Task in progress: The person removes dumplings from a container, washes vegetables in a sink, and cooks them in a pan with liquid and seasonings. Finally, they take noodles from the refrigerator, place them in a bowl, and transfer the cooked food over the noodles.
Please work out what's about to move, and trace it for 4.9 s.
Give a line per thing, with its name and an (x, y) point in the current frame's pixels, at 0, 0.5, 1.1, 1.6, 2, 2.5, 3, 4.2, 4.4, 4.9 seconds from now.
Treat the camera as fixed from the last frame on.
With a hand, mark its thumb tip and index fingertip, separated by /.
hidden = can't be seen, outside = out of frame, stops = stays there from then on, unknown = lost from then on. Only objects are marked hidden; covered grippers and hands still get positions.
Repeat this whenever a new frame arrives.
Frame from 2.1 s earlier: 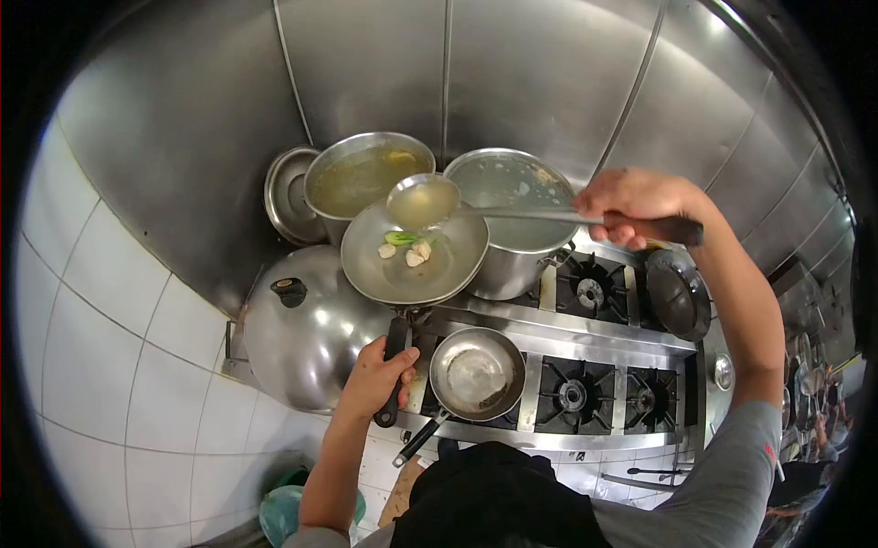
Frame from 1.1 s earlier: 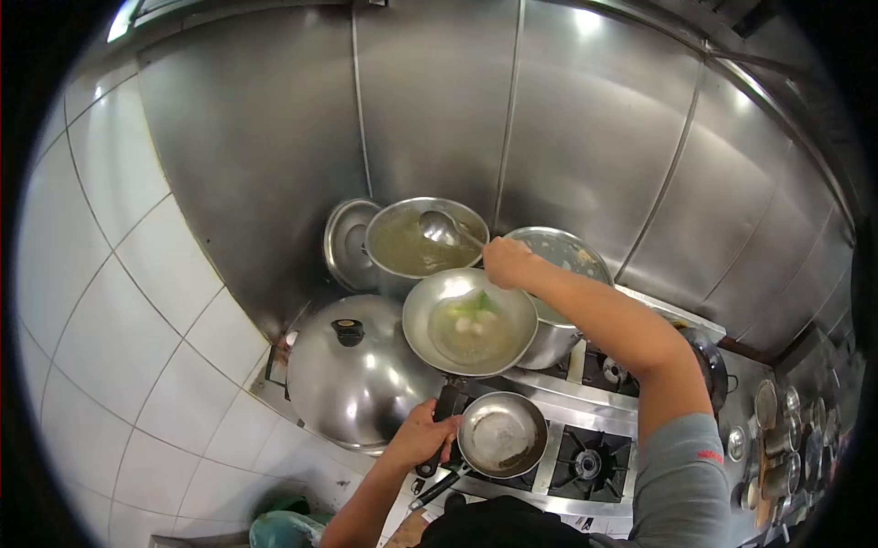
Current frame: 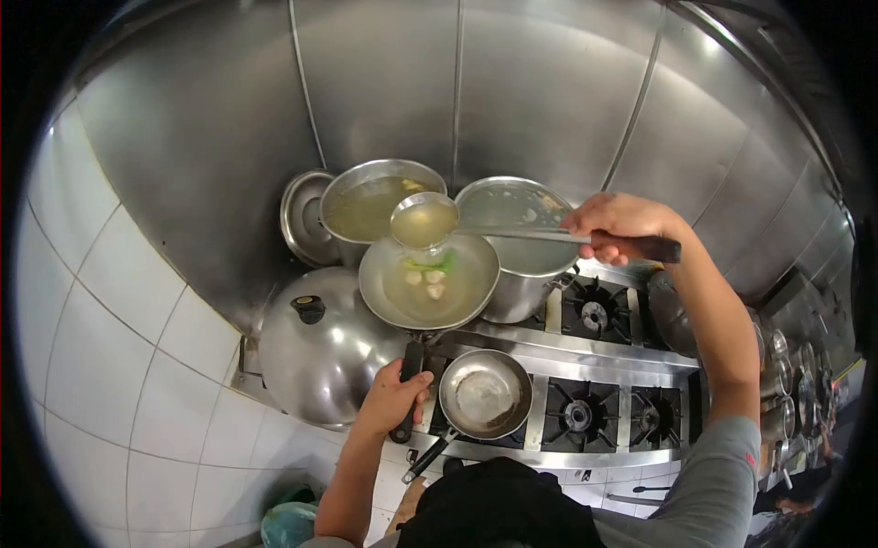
silver pan with black handle containing scallions: (428, 278) (429, 278) (428, 277) (429, 277) (449, 285) (576, 380) (650, 433) (671, 413) stops
long steel ladle with wooden grip: (519, 233) (509, 251) (416, 217) (455, 204) (542, 245) (627, 406) (693, 467) (720, 430) stops
yellow long-nosed gas lighter: hidden hidden hidden (727, 468) (727, 468) (727, 468) (727, 468) (720, 472) (730, 496) (672, 468)
left hand: (432, 372)/(425, 376) (433, 374)/(424, 377) (431, 374)/(422, 379) (432, 374)/(424, 376) (445, 393)/(438, 393) (547, 484)/(542, 485) (618, 502)/(617, 500) (630, 469)/(633, 476) (613, 473)/(613, 474) (612, 483)/(614, 482)
right hand: (575, 227)/(567, 235) (569, 301)/(556, 264) (427, 223)/(437, 222) (481, 196)/(484, 203) (613, 254)/(595, 256) (669, 470)/(675, 444) (690, 526)/(701, 511) (720, 480)/(723, 474) (727, 502)/(735, 494) (669, 476)/(667, 472)

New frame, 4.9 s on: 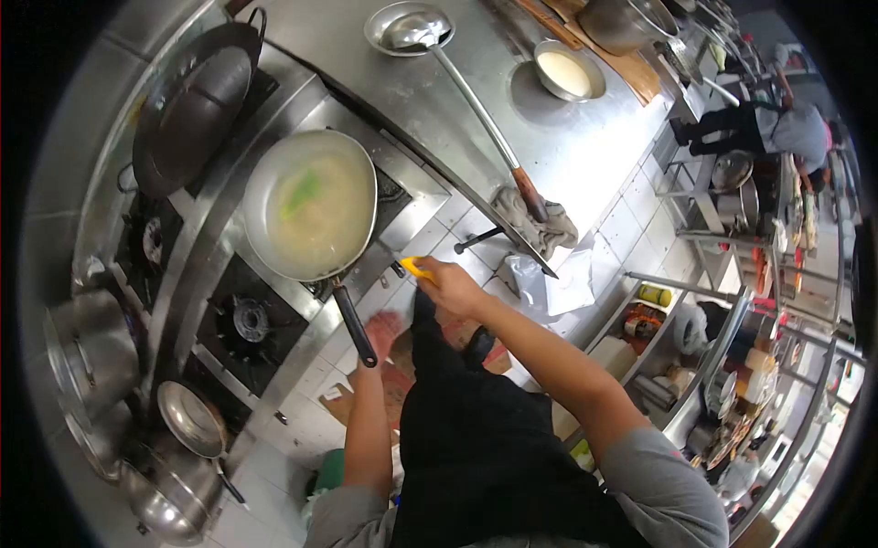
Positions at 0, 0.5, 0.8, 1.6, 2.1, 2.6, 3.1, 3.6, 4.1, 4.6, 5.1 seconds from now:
long steel ladle with wooden grip: (475, 103) (475, 103) (475, 103) (407, 113) (716, 239) (718, 370) (723, 390) (719, 381) (717, 376) (719, 387) (722, 394)
yellow long-nosed gas lighter: (410, 266) (378, 254) (504, 300) (565, 150) stops
left hand: (380, 316)/(382, 313) (380, 409)/(380, 411) (425, 330)/(426, 328) (438, 122)/(423, 134) (693, 272)/(679, 290) (701, 398)/(693, 407) (711, 408)/(703, 413) (707, 396)/(701, 401) (703, 393)/(697, 398) (709, 398)/(701, 405) (712, 405)/(703, 411)
right hand: (421, 277)/(420, 263) (379, 259)/(386, 256) (507, 312)/(510, 284) (625, 324)/(621, 322) (726, 431)/(727, 430) (725, 413)/(724, 414) (724, 418)/(723, 417) (721, 424)/(718, 423) (729, 429)/(727, 427) (724, 426)/(722, 425) (721, 426)/(719, 423)

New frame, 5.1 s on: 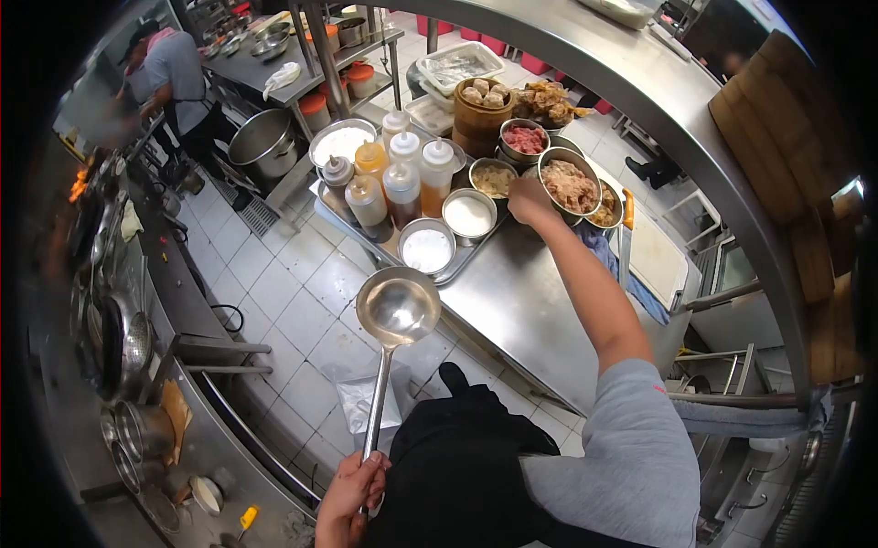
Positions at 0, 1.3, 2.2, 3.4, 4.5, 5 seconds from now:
long steel ladle with wooden grip: (380, 390) (387, 369) (383, 370) (348, 410) (377, 387) (330, 509)
small metal spoon: hidden (512, 202) (499, 210) (439, 265) (457, 233) hidden
left hand: (377, 451)/(387, 464) (378, 406)/(395, 406) (372, 408)/(393, 402) (343, 446)/(362, 434) (372, 418)/(392, 406) (369, 528)/(363, 513)
right hand: (519, 191)/(517, 191) (522, 208)/(519, 201) (512, 217)/(507, 211) (454, 262)/(454, 260) (474, 235)/(466, 225) (415, 344)/(406, 333)

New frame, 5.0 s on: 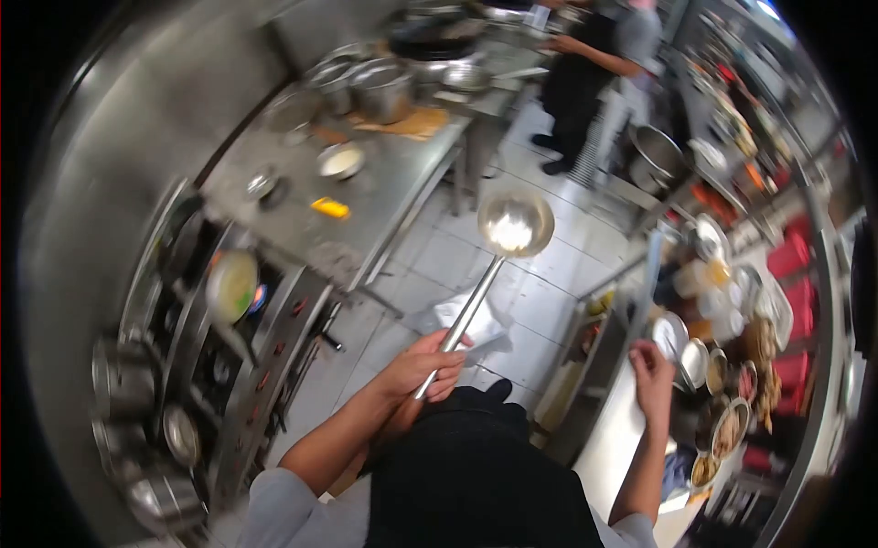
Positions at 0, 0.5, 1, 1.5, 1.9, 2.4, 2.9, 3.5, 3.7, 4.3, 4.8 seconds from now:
long steel ladle with wooden grip: (472, 307) (256, 293) (253, 302) (241, 290) (241, 289) (358, 302) (564, 369) (545, 325) (444, 292) (230, 310) (251, 294)
squeeze bottle of dark sauce: hidden hidden hidden hidden hidden hidden (691, 279) (557, 224) (277, 258) (201, 353) (204, 326)
left hand: (463, 353)/(472, 343) (259, 324)/(272, 323) (364, 530)/(371, 535) (321, 482)/(330, 484) (273, 429)/(276, 426) (473, 336)/(485, 302) (696, 301)/(685, 260) (570, 239)/(553, 201) (295, 257)/(278, 234) (215, 334)/(210, 325) (211, 319)/(203, 310)
right hand: (631, 354)/(634, 344) (283, 348)/(282, 339) (273, 321)/(278, 316) (263, 313)/(270, 300) (272, 320)/(275, 311) (425, 350)/(429, 362) (566, 439)/(562, 440) (573, 393)/(564, 379) (504, 355)/(490, 342) (262, 334)/(265, 334) (276, 323)/(280, 314)

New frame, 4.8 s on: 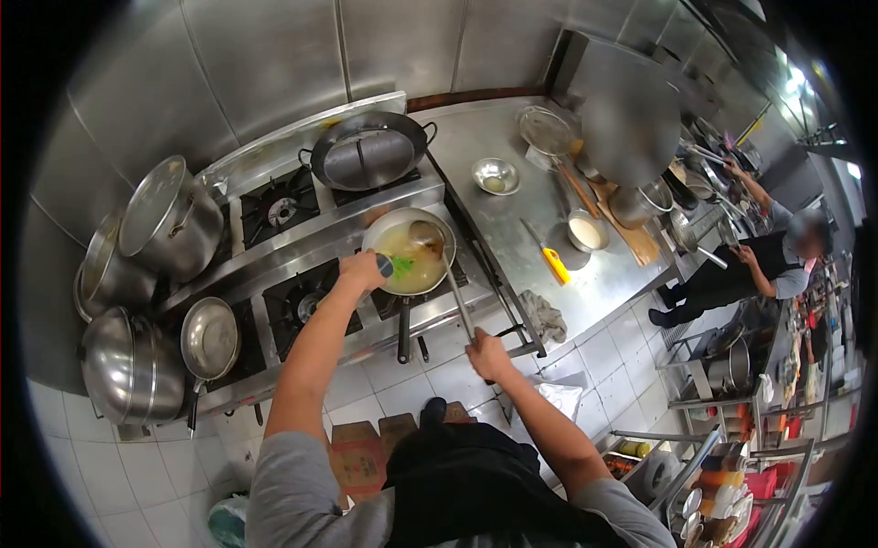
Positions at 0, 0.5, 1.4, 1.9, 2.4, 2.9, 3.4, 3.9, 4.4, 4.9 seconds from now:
long steel ladle with wooden grip: (456, 293) (445, 297) (438, 301) (457, 276) (464, 277) (585, 417) (641, 469) (653, 421) (591, 262) (532, 228)
squeeze bottle of dark sauce: (361, 274) (354, 287) (345, 308) (358, 320) (362, 311) (628, 377) (728, 475) hidden hidden hidden
left hand: (381, 277)/(370, 256) (384, 291)/(372, 273) (370, 282)/(360, 267) (386, 297)/(362, 283) (371, 286)/(358, 270) (631, 380)/(645, 342) (726, 483)/(738, 469) (698, 510)/(713, 497) (494, 412)/(482, 401) (438, 399)/(428, 396)
right hand: (469, 343)/(476, 335) (458, 338)/(458, 340) (446, 334)/(446, 340) (470, 331)/(479, 324) (482, 351)/(490, 326) (584, 455)/(574, 449) (619, 509)/(612, 509) (644, 477)/(641, 464) (598, 327)/(598, 309) (546, 274)/(556, 253)

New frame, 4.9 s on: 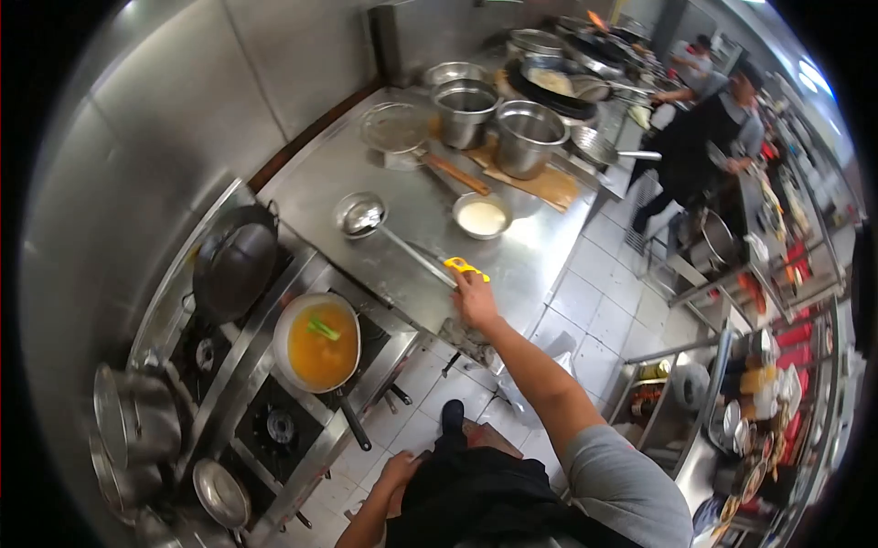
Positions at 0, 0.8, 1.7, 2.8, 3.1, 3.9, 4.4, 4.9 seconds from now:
left hand: (422, 457)/(414, 456) (547, 452)/(539, 449) unknown
right hand: (457, 293)/(454, 266) outside outside outside outside unknown

